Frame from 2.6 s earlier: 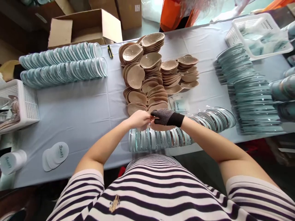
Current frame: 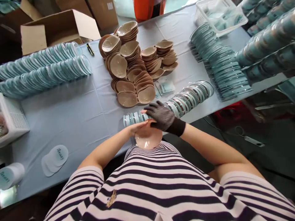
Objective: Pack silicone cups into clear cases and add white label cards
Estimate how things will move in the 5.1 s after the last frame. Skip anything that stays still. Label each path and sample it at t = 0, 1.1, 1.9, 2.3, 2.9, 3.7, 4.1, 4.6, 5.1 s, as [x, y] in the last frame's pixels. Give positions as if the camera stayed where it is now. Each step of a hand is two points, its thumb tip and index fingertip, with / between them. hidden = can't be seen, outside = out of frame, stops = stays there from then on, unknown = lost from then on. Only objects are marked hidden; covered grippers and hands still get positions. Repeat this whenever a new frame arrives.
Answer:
beige silicone cup pair: [148, 136] [145, 114] [152, 116] [168, 127] [165, 128] [160, 123] [158, 124] hidden hidden
white label card: hidden [162, 86] [151, 119] [166, 131] hidden hidden hidden hidden hidden
right hand: [148, 127]/[142, 118] [167, 88]/[167, 85] unknown

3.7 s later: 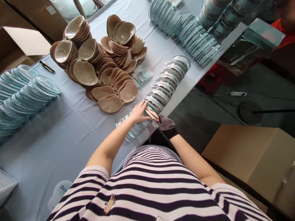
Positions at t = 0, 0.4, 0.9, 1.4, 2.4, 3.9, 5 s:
beige silicone cup pair: [120, 98] [120, 98] [120, 98] [120, 98] [120, 98] [139, 118] [147, 149]
left hand: [148, 118]/[148, 102] [149, 118]/[148, 102] [149, 118]/[148, 102] [150, 118]/[149, 103] [151, 116]/[151, 116] [136, 114]/[138, 118] [145, 138]/[145, 143]
right hand: [156, 119]/[157, 118] [156, 119]/[154, 118] [151, 120]/[153, 118] [154, 118]/[154, 118] [155, 118]/[155, 120] [139, 111]/[137, 113] [146, 134]/[146, 135]

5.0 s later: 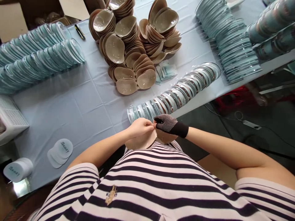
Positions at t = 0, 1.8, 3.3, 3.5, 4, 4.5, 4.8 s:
beige silicone cup pair: [150, 138] [148, 125] [140, 119] [135, 113] [135, 113] [159, 126] [166, 122]
white label card: hidden hidden [168, 72] [168, 72] [135, 112] [158, 128] [165, 122]
left hand: [153, 127]/[151, 131] [150, 106]/[157, 110] [139, 115]/[140, 115] [133, 110]/[133, 109] [132, 107]/[136, 106] [155, 122]/[156, 121] [160, 122]/[162, 115]
right hand: [155, 124]/[154, 125] [150, 111]/[147, 99] [172, 70]/[173, 69] [168, 70]/[169, 71] [139, 110]/[142, 106] [152, 133]/[152, 131] [169, 127]/[166, 128]

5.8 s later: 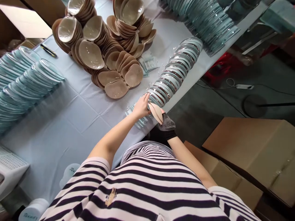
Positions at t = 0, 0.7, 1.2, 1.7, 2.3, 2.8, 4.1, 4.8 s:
beige silicone cup pair: [156, 113] [154, 110] [153, 106] hidden hidden hidden hidden hidden
beige silicone cup pair: [126, 83] [126, 83] [126, 83] [126, 83] [126, 83] [126, 83] [146, 116] [141, 139]
left hand: [151, 111]/[151, 94] [149, 112]/[150, 95] [151, 112]/[152, 97] [151, 112]/[153, 101] [153, 111]/[152, 105] [152, 104]/[152, 102] [142, 108]/[144, 111] [144, 133]/[143, 136]
right hand: [159, 119]/[160, 109] [158, 114]/[160, 110] [155, 108]/[156, 107] [157, 111]/[156, 110] [155, 111]/[157, 112] [154, 96]/[155, 94] [145, 106]/[144, 109] [146, 115]/[146, 115]

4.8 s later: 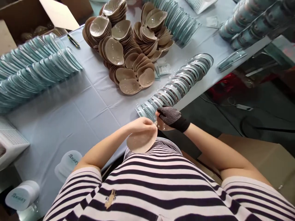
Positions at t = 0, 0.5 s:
beige silicone cup pair: [150, 133] [164, 135]
left hand: [156, 127]/[153, 131] [164, 130]/[161, 134]
right hand: [158, 112]/[157, 113] [162, 126]/[162, 128]

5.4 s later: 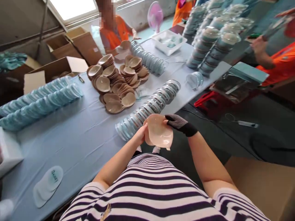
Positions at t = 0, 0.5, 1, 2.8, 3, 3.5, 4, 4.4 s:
beige silicone cup pair: [159, 131] [129, 129] [126, 116] hidden [139, 125] [141, 125] [140, 129] [133, 136]
white label card: hidden hidden [143, 92] hidden hidden [139, 129] [139, 135] hidden
left hand: [149, 122]/[153, 123] [127, 127]/[131, 123] [127, 115]/[127, 115] [126, 122]/[127, 119] [128, 123]/[130, 123] [130, 128]/[133, 125] [130, 130]/[131, 126] [128, 129]/[127, 129]
right hand: [163, 121]/[163, 122] [131, 123]/[131, 115] [146, 93]/[144, 89] unknown

